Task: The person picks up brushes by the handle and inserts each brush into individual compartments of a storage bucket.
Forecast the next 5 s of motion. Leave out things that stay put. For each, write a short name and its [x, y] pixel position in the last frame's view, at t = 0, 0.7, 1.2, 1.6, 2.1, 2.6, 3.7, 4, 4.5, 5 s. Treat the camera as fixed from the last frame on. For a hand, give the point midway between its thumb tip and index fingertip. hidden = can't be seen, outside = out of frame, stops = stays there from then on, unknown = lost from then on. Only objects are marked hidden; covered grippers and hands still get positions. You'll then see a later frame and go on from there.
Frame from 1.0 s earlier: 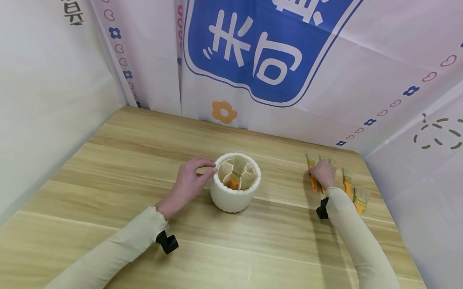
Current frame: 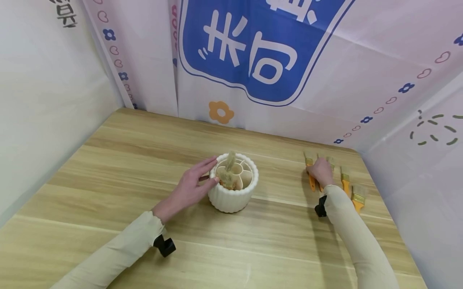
orange-handled paintbrush: [310, 170] [310, 169] [308, 169] [307, 172] [304, 174] [299, 175] [288, 177] [285, 177] [282, 174] [278, 170]
right hand: [303, 172] [303, 172] [301, 173] [299, 176] [295, 177] [290, 178] [279, 179] [277, 179] [273, 177] [269, 174]

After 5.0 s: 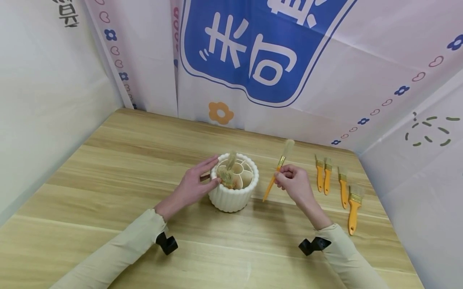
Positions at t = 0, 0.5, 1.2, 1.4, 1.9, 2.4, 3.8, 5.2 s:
orange-handled paintbrush: [278, 170] [277, 163] [278, 157] [274, 156] [256, 169] [248, 172] [240, 174] [240, 174]
right hand: [269, 174] [267, 168] [267, 161] [262, 163] [247, 175] [242, 181] [251, 179] [269, 182]

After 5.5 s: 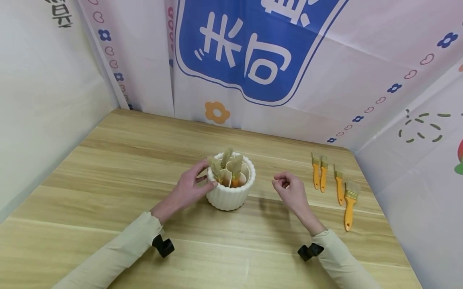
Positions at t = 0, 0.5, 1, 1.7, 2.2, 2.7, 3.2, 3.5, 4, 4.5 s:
right hand: [268, 181] [277, 181] [285, 180] [295, 181] [303, 182] [308, 182] [312, 177] [309, 176] stops

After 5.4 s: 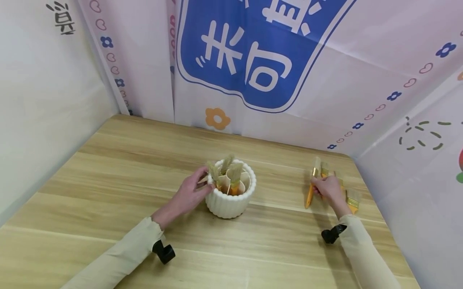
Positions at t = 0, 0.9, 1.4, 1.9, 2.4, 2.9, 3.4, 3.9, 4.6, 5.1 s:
orange-handled paintbrush: [313, 181] [303, 186] [298, 186] [293, 185] [290, 183] [284, 180] [281, 177] [281, 172] [279, 164] [278, 157]
right hand: [305, 185] [296, 187] [290, 186] [285, 187] [281, 184] [277, 182] [273, 179] [272, 175] [269, 168] [267, 161]

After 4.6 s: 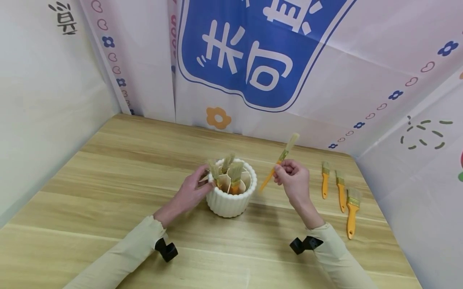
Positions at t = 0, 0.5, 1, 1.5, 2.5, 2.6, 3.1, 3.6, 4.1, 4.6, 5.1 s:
orange-handled paintbrush: [279, 163] [278, 156] [259, 167] [255, 172] [252, 176] stops
right hand: [270, 167] [268, 160] [252, 169] [247, 177] [265, 179] [268, 180] [273, 181] [281, 181] [291, 184] [301, 186] [310, 188]

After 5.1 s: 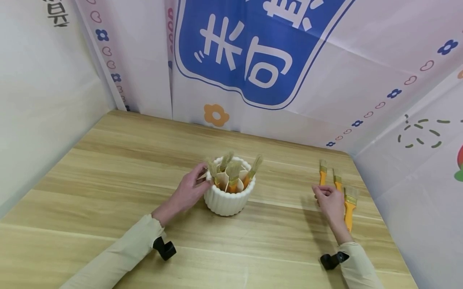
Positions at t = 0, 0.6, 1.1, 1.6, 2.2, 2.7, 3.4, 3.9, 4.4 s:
orange-handled paintbrush: [323, 177] [323, 177] [323, 177] [323, 177] [322, 176] [324, 180] [321, 182] [315, 187] [307, 189]
right hand: [308, 187] [316, 188] [315, 186] [316, 182] [316, 179] [317, 181] [315, 185] [310, 189] [301, 191]

